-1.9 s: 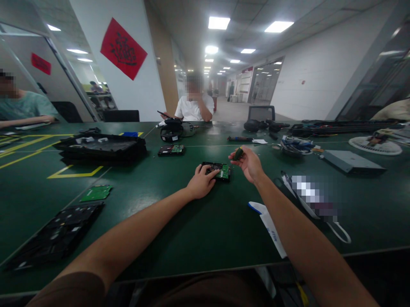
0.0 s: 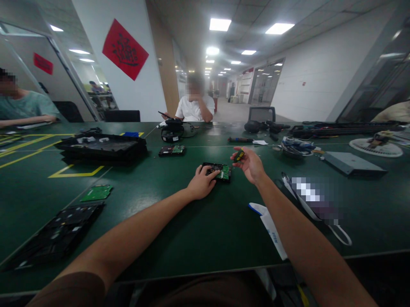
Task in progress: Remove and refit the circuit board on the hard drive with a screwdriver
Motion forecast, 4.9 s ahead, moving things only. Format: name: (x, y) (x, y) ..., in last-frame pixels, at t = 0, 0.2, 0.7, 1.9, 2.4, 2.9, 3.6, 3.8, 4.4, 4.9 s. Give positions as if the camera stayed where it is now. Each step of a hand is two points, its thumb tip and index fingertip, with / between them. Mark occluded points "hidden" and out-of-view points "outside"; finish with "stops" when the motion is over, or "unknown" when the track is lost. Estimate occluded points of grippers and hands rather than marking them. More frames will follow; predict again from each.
yellow and black screwdriver: (238, 158) (236, 158) (234, 159) (241, 154) (240, 155) (242, 163) (239, 169) (241, 169) (237, 169) (235, 170)
left hand: (215, 181)/(219, 171) (215, 181)/(219, 171) (215, 181)/(220, 171) (215, 181)/(220, 171) (215, 181)/(220, 171) (219, 182)/(220, 171) (233, 180)/(224, 173) (228, 187)/(224, 177) (218, 187)/(218, 174) (217, 187)/(218, 174)
right hand: (243, 147)/(236, 148) (241, 148)/(236, 151) (238, 149)/(235, 151) (236, 152)/(241, 142) (233, 156)/(242, 142) (242, 166)/(240, 162) (238, 171)/(236, 170) (238, 170)/(238, 170) (234, 172)/(232, 171) (233, 175)/(230, 174)

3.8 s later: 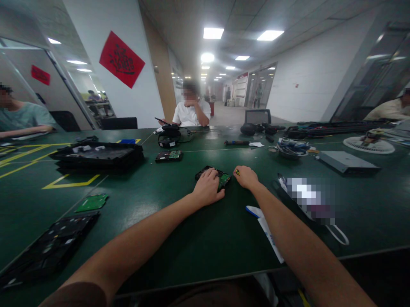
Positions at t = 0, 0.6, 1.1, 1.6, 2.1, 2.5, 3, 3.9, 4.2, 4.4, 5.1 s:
yellow and black screwdriver: (238, 172) (234, 172) (232, 174) (234, 172) (239, 160) (237, 159) (237, 156) (235, 158) stops
left hand: (225, 190)/(221, 181) (215, 191)/(215, 177) stops
right hand: (235, 173)/(235, 173) (231, 175)/(229, 174) (229, 178)/(226, 178) (230, 176)/(228, 176) (236, 162)/(235, 152) (233, 163)/(233, 150) (231, 160)/(238, 144) (229, 162)/(234, 146) stops

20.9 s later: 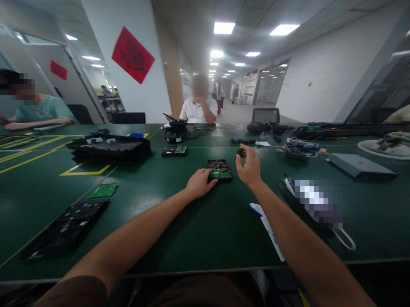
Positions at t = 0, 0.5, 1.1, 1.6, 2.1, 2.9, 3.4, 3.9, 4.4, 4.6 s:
right hand: (238, 155)/(240, 145) (237, 156)/(239, 144) (236, 157)/(238, 145) (237, 157)/(240, 144) (235, 157)/(240, 144) (240, 149)/(238, 146) (246, 146)/(238, 151) (242, 148)/(239, 152) stops

